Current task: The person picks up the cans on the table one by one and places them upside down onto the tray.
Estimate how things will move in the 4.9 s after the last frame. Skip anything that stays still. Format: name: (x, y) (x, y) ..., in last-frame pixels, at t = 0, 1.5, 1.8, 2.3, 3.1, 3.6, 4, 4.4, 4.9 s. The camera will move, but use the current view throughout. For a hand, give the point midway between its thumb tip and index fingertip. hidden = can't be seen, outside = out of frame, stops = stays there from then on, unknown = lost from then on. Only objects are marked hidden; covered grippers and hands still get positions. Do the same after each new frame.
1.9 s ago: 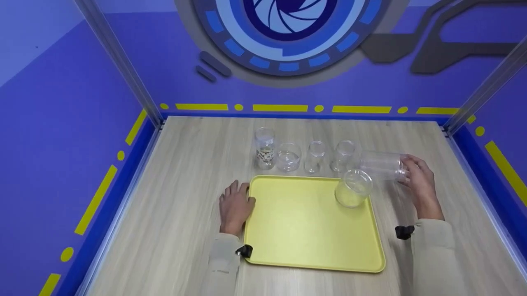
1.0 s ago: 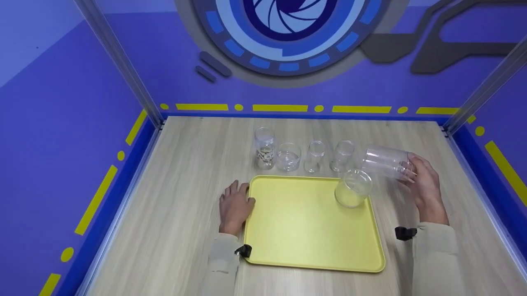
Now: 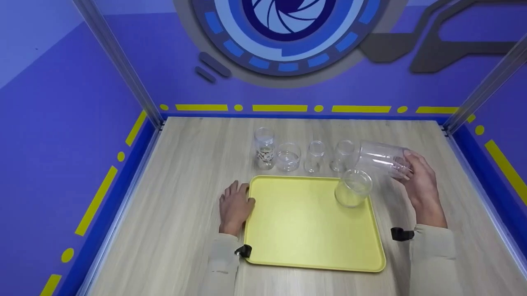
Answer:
plain clear plastic can: (385, 160) (360, 161) (354, 162) (346, 165) (340, 169) (339, 171) (336, 172) stops
left hand: (253, 194) (254, 194) (253, 194) (253, 194) (249, 187) (255, 178) (270, 175) (280, 174) (294, 170)
right hand: (405, 156) (381, 156) (377, 157) (369, 158) (361, 161) (360, 163) (358, 164) stops

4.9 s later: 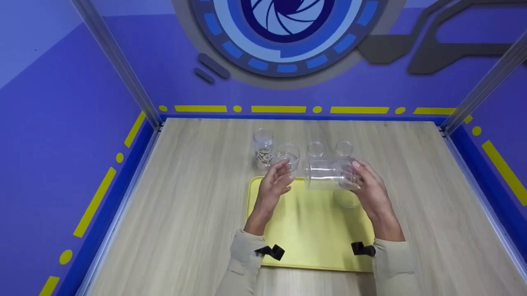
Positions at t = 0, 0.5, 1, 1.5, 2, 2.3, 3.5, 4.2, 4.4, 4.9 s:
plain clear plastic can: (332, 173) (331, 174) (328, 175) (325, 175) (323, 175) (322, 175) (298, 170) (284, 172) (279, 172) (273, 173)
left hand: (293, 171) (303, 171) (308, 170) (310, 170) (310, 170) (309, 171) (287, 167) (276, 168) (273, 167) (269, 166)
right hand: (353, 165) (352, 166) (352, 165) (350, 166) (348, 167) (347, 167) (365, 167) (372, 176) (374, 181) (377, 187)

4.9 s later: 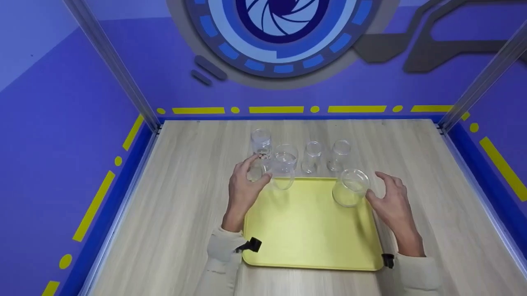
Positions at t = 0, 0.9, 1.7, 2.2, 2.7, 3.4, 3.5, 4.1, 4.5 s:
plain clear plastic can: (271, 173) (264, 181) (262, 185) (259, 185) (258, 186) (260, 188) (261, 188) (264, 188) (265, 189)
left hand: (267, 167) (266, 171) (270, 175) (270, 176) (269, 176) (272, 179) (272, 179) (276, 180) (279, 181)
right hand: (375, 185) (371, 195) (368, 201) (371, 205) stops

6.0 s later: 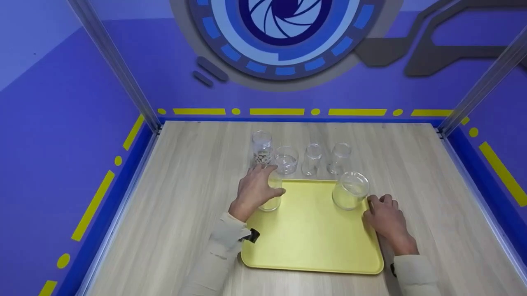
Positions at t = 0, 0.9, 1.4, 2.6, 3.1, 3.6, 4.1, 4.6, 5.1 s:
left hand: (284, 180) (278, 157) (276, 148) (273, 137) (273, 139) (272, 140) (270, 140) (269, 140) (264, 137)

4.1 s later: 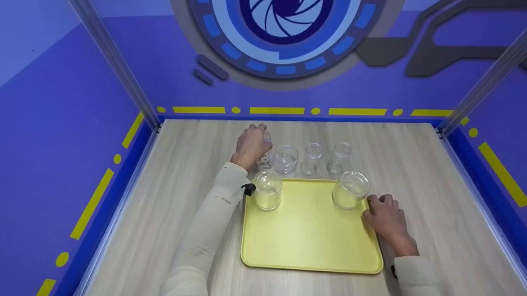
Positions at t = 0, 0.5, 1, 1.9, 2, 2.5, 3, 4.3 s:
tall clear can with patterned label: (262, 150) (261, 150) (258, 148) (253, 146) (253, 145) (255, 142) (260, 144) (283, 154)
left hand: (270, 139) (269, 139) (264, 136) (251, 133) (250, 133) (247, 132) (248, 135) (255, 149)

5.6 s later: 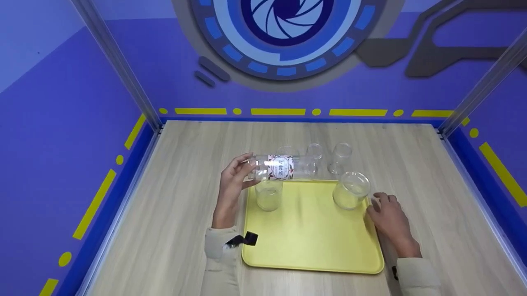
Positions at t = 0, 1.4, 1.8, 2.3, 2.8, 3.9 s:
tall clear can with patterned label: (281, 167) (281, 170) (283, 170) (284, 170) (288, 173) (291, 175)
left hand: (256, 162) (257, 164) (259, 164) (260, 165) (263, 166) (266, 168)
right hand: (375, 203) (371, 172) (354, 173) (333, 177) (325, 176) (320, 175)

